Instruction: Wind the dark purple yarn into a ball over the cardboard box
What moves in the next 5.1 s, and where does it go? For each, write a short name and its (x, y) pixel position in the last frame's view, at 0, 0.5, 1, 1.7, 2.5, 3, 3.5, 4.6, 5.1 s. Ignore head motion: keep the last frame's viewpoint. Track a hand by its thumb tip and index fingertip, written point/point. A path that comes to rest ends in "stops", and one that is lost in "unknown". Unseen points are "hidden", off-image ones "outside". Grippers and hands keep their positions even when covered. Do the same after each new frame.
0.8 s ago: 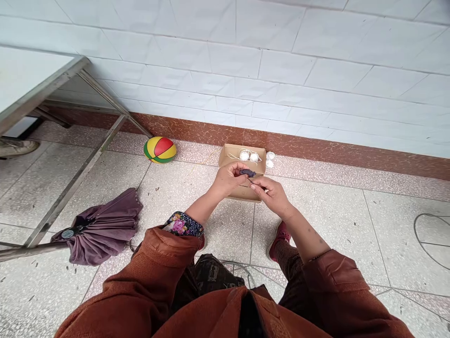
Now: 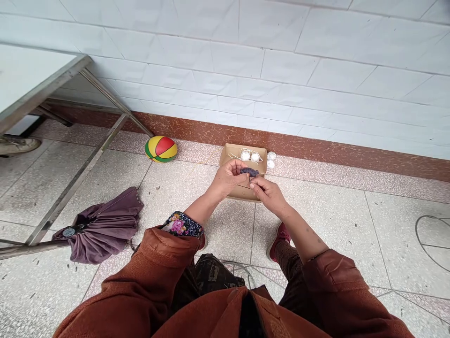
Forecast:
dark purple yarn ball: (250, 173) (259, 186) (252, 171) (262, 178) (264, 182) (252, 176) (261, 182) (260, 183) (254, 175)
left hand: (250, 175)/(246, 169) (260, 190)/(256, 182) (253, 175)/(247, 170) (262, 184)/(259, 174) (265, 190)/(267, 178) (255, 182)/(255, 174) (263, 188)/(258, 180) (260, 187)/(259, 181) (255, 177)/(251, 173)
right hand: (250, 185)/(249, 191) (262, 177)/(261, 181) (252, 187)/(251, 191) (260, 182)/(256, 185) (267, 181)/(263, 184) (256, 187)/(253, 189) (262, 182)/(259, 183) (263, 180)/(260, 185) (256, 190)/(252, 192)

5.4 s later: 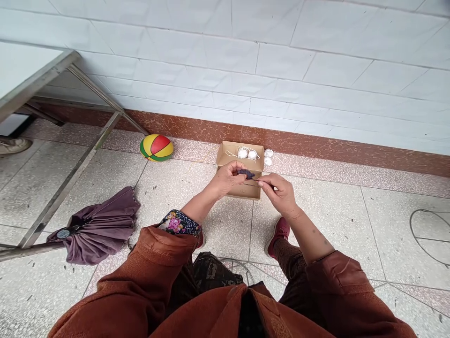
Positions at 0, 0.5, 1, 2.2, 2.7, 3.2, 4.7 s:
dark purple yarn ball: (245, 174) (257, 182) (253, 174) (249, 172) (254, 186) (236, 180) (252, 218)
left hand: (247, 177)/(245, 171) (258, 185)/(256, 178) (253, 179)/(251, 171) (250, 176)/(245, 169) (254, 190)/(252, 182) (238, 185)/(232, 177) (258, 228)/(247, 211)
right hand: (259, 183)/(255, 185) (260, 179)/(257, 183) (253, 186)/(248, 188) (249, 186)/(247, 189) (261, 171)/(260, 175) (238, 197)/(236, 198) (254, 236)/(247, 232)

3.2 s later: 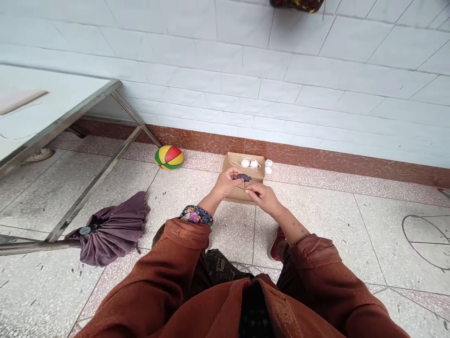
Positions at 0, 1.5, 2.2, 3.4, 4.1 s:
dark purple yarn ball: (244, 177) (259, 201) (250, 204) (245, 175) (248, 174)
left hand: (246, 181)/(241, 175) (264, 207)/(255, 197) (253, 213)/(245, 201) (247, 180)/(241, 171) (249, 179)/(242, 173)
right hand: (246, 190)/(244, 193) (261, 215)/(255, 215) (253, 227)/(249, 229) (241, 194)/(237, 197) (251, 184)/(247, 187)

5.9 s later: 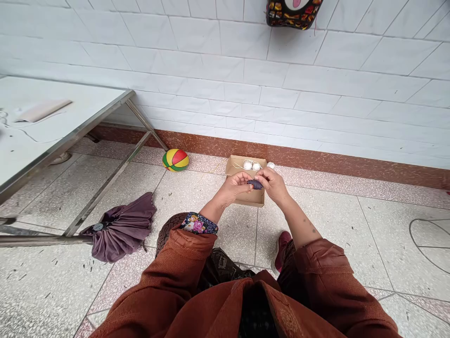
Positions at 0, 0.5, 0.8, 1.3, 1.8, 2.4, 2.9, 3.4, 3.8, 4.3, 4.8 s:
dark purple yarn ball: (255, 184) (242, 170) (249, 177) (256, 186) (257, 183) (257, 188) (246, 175) (254, 186) (244, 171) (252, 182) (245, 173)
left hand: (254, 187)/(250, 182) (243, 173)/(238, 169) (252, 182)/(247, 175) (257, 191)/(253, 185) (255, 185)/(256, 180) (256, 193)/(254, 186) (245, 180)/(241, 173) (251, 190)/(249, 183) (242, 177)/(238, 170) (250, 187)/(248, 175) (243, 179)/(239, 169)
right hand: (255, 175)/(255, 180) (240, 194)/(243, 200) (254, 176)/(252, 182) (256, 171)/(255, 177) (258, 169)/(258, 176) (253, 175)/(254, 180) (245, 185)/(243, 187) (253, 176)/(255, 180) (241, 186)/(240, 190) (256, 174)/(253, 178) (239, 190)/(240, 196)

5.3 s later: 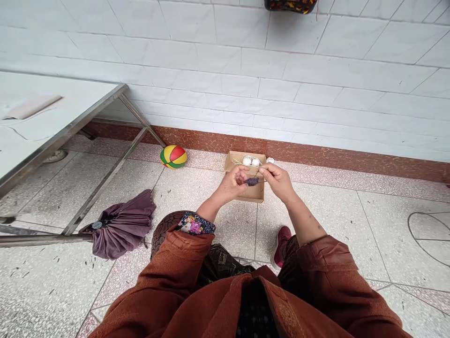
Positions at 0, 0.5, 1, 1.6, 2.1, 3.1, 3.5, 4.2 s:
dark purple yarn ball: (251, 181) (244, 171) (252, 183) (243, 172) (253, 182) (252, 181) (245, 172) (252, 182)
left hand: (250, 187)/(249, 171) (243, 176)/(238, 163) (249, 188)/(250, 171) (242, 177)/(238, 165) (249, 186)/(251, 171) (249, 187)/(251, 170) (243, 178)/(242, 163) (249, 187)/(250, 170)
right hand: (259, 170)/(257, 174) (240, 188)/(238, 193) (259, 169)/(258, 174) (242, 186)/(240, 190) (257, 170)/(255, 175) (256, 171)/(254, 177) (242, 184)/(241, 190) (257, 171)/(255, 176)

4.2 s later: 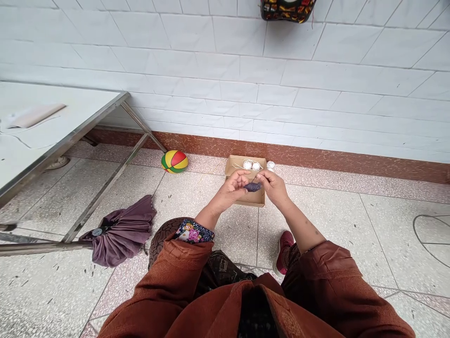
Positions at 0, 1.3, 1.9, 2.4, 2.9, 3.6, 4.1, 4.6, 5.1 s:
dark purple yarn ball: (252, 187) (244, 177) (251, 189) (241, 177) (251, 188) (246, 185) (246, 182) (248, 181) (241, 177)
left hand: (249, 192)/(250, 174) (241, 182)/(239, 168) (248, 193)/(250, 177) (240, 182)/(237, 168) (247, 193)/(250, 173) (244, 191)/(246, 170) (244, 187)/(243, 170) (249, 187)/(246, 179) (243, 182)/(239, 177)
right hand: (257, 175)/(255, 181) (240, 191)/(240, 197) (256, 176)/(256, 181) (241, 194)/(239, 196) (255, 177)/(253, 182) (251, 182)/(249, 186) (246, 187)/(247, 188) (246, 183)/(249, 187) (244, 189)/(241, 191)

